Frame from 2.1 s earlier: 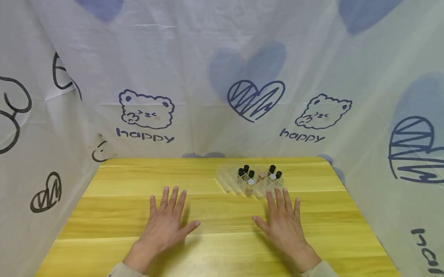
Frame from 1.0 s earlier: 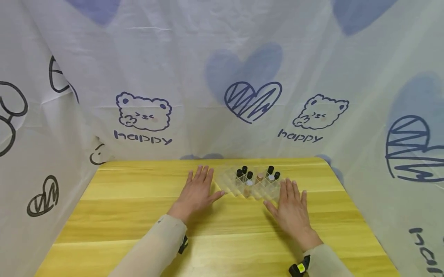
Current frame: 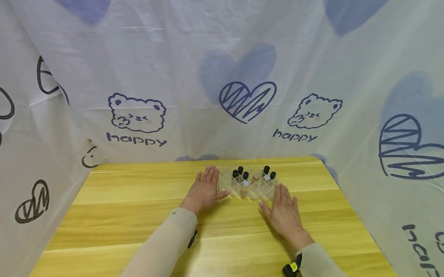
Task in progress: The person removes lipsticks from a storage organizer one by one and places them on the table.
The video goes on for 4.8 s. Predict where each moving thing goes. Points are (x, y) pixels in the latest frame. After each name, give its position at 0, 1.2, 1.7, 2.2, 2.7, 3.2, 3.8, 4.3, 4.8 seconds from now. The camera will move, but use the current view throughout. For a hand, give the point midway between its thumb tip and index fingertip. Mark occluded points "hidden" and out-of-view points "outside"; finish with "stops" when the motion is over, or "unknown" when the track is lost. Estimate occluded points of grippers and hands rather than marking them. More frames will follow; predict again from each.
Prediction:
clear plastic lipstick organizer: (246, 184) (232, 192) (221, 201) (211, 215) (209, 217) (216, 210) stops
black lipstick with gold band: (234, 177) (220, 187) (208, 197) (198, 212) (195, 214) (203, 207) (206, 204) stops
black lipstick: (240, 172) (224, 181) (213, 190) (202, 204) (201, 206) (207, 199) (211, 197) stops
glossy black lipstick: (245, 178) (231, 185) (220, 194) (210, 210) (208, 212) (215, 204) (218, 202) stops
left hand: (222, 177) (206, 193) (194, 206) (180, 225) (176, 227) (184, 218) (188, 215) (187, 215) (183, 210)
right hand: (266, 190) (253, 195) (244, 203) (238, 219) (237, 212) (242, 204) stops

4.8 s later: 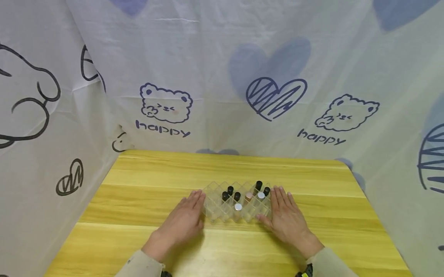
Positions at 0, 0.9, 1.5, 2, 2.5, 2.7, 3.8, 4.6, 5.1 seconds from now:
black lipstick with gold band: (225, 199) (225, 199) (226, 196) (227, 194) (221, 183) (207, 175) (188, 184) stops
left hand: (202, 201) (223, 192) (223, 193) (223, 193) (217, 182) (205, 175) (188, 182) stops

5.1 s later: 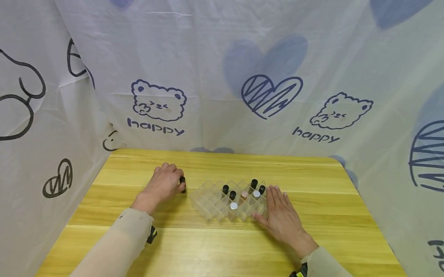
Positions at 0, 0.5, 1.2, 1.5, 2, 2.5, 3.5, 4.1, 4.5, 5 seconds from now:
black lipstick: (225, 191) (225, 191) (225, 191) (225, 191) (225, 191) (225, 191) (227, 188) (228, 186) (228, 185) (225, 180)
left hand: (184, 178) (184, 178) (184, 179) (186, 176) (204, 173) (219, 184) (223, 186) (224, 185) (224, 183) (222, 179)

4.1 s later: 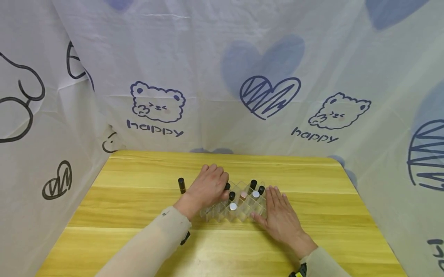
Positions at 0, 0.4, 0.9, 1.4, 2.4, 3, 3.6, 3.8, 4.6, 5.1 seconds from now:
black lipstick: (227, 187) (227, 185) (224, 181) (214, 178) (173, 170) (164, 179) (169, 185) (170, 186) stops
left hand: (223, 185) (223, 184) (221, 180) (212, 176) (173, 170) (164, 175) (169, 181) (170, 180) (173, 179) (174, 179)

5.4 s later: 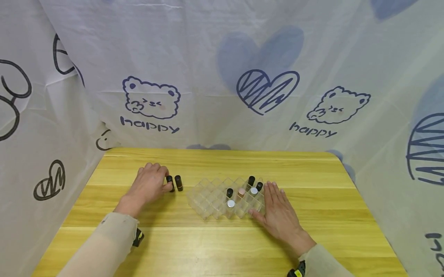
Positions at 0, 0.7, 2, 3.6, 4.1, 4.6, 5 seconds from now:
left hand: (170, 178) (170, 177) (216, 181) (227, 187) stops

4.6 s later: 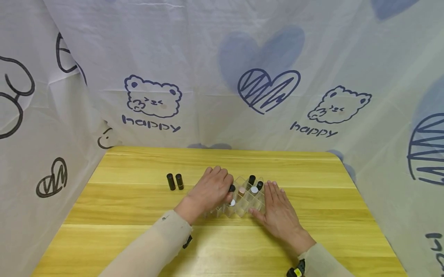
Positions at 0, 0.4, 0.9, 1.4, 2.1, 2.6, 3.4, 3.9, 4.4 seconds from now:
glossy black lipstick: (232, 189) (232, 188) (230, 184) (222, 180) (200, 178) (174, 181) (160, 183) stops
left hand: (228, 185) (228, 184) (227, 182) (219, 178) (198, 177) (173, 178) (160, 179) stops

